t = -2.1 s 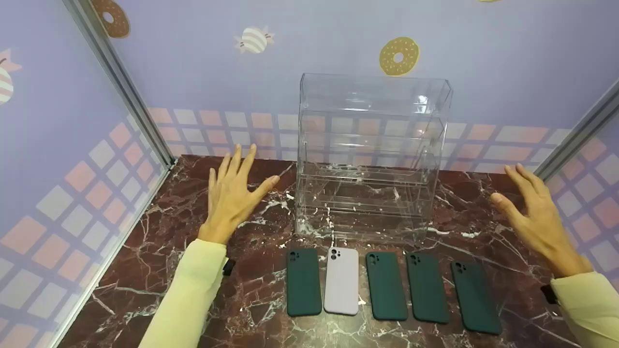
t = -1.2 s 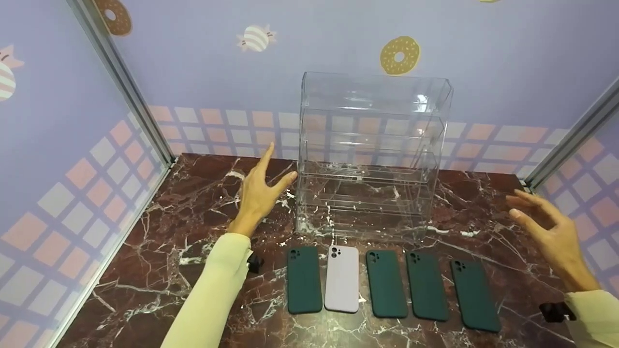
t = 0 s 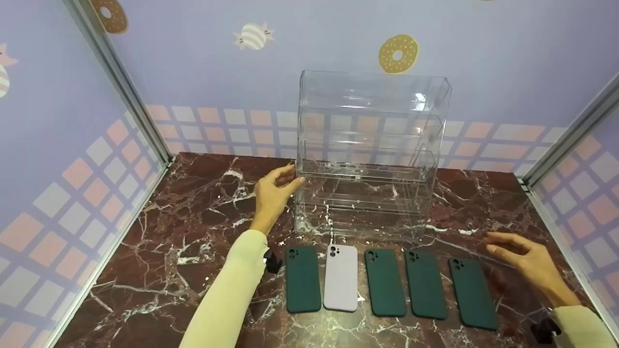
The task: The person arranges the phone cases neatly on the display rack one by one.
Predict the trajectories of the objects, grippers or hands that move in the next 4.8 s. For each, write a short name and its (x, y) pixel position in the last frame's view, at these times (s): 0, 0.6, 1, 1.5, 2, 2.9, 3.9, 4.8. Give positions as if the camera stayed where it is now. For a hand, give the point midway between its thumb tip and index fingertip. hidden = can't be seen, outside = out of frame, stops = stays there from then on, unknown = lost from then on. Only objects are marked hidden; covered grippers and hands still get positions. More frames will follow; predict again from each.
dark green phone case: (473, 293) (473, 293) (473, 293) (473, 293) (473, 295) (477, 284) (450, 206) (426, 132)
right hand: (484, 236) (475, 246) (467, 257) (467, 262) (470, 264) (480, 249) (470, 178) (447, 104)

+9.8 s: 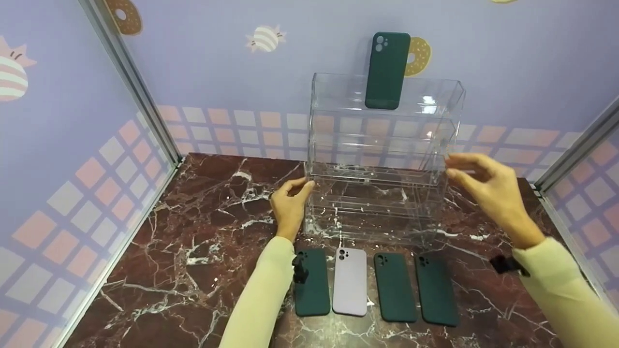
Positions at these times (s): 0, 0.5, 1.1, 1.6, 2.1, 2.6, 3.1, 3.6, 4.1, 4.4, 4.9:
dark green phone case: (436, 290) (436, 290) (436, 290) (436, 290) (436, 290) (436, 290) (438, 290) (442, 283) (444, 267) (441, 252) (432, 214)
right hand: (445, 164) (451, 201) (450, 234) (440, 253) (436, 262) (435, 263) (438, 263) (450, 248) (456, 237) (457, 223) (452, 189)

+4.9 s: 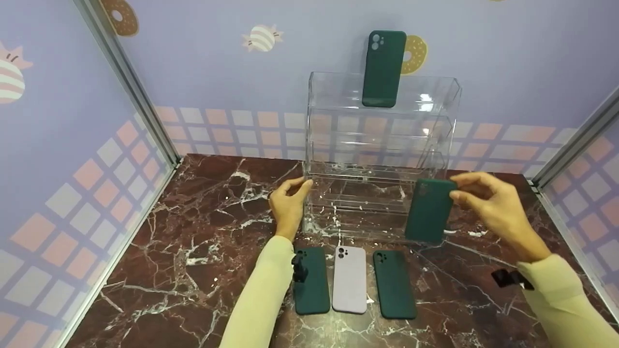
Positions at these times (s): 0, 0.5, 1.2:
dark green phone case: (429, 211) (421, 165) (407, 120)
right hand: (449, 186) (443, 141) (424, 92)

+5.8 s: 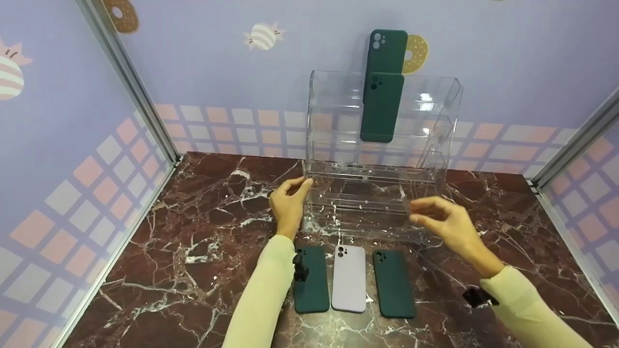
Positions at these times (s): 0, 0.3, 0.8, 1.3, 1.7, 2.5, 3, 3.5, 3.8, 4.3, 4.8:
dark green phone case: (394, 283) (394, 283) (394, 283) (394, 283) (394, 284) (397, 280) (401, 263) (399, 232) (400, 204) (399, 167) (393, 142)
right hand: (407, 208) (402, 226) (396, 245) (394, 253) (392, 255) (402, 249) (410, 231) (413, 203) (416, 179) (418, 142) (411, 116)

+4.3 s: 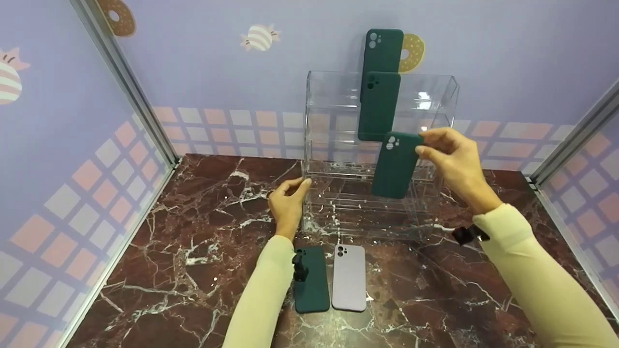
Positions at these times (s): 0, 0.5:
dark green phone case: (397, 165) (391, 141)
right hand: (415, 140) (408, 114)

